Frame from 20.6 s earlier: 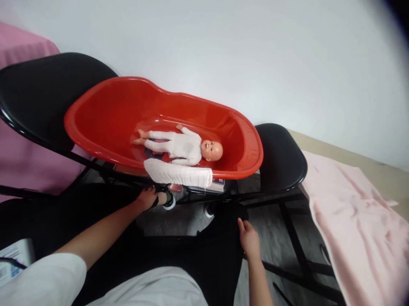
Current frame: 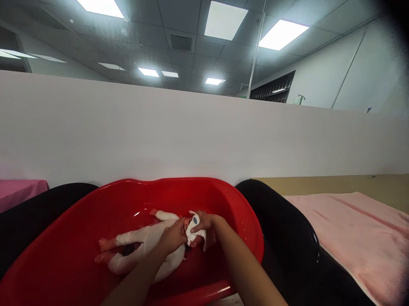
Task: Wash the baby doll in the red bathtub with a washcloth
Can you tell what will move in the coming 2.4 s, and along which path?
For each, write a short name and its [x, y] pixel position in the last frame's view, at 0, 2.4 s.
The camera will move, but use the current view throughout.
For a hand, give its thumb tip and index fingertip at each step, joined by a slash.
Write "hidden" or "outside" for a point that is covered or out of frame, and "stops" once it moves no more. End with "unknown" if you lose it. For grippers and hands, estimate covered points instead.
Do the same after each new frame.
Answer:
right hand: [193, 236]/[191, 213] [191, 245]/[185, 215]

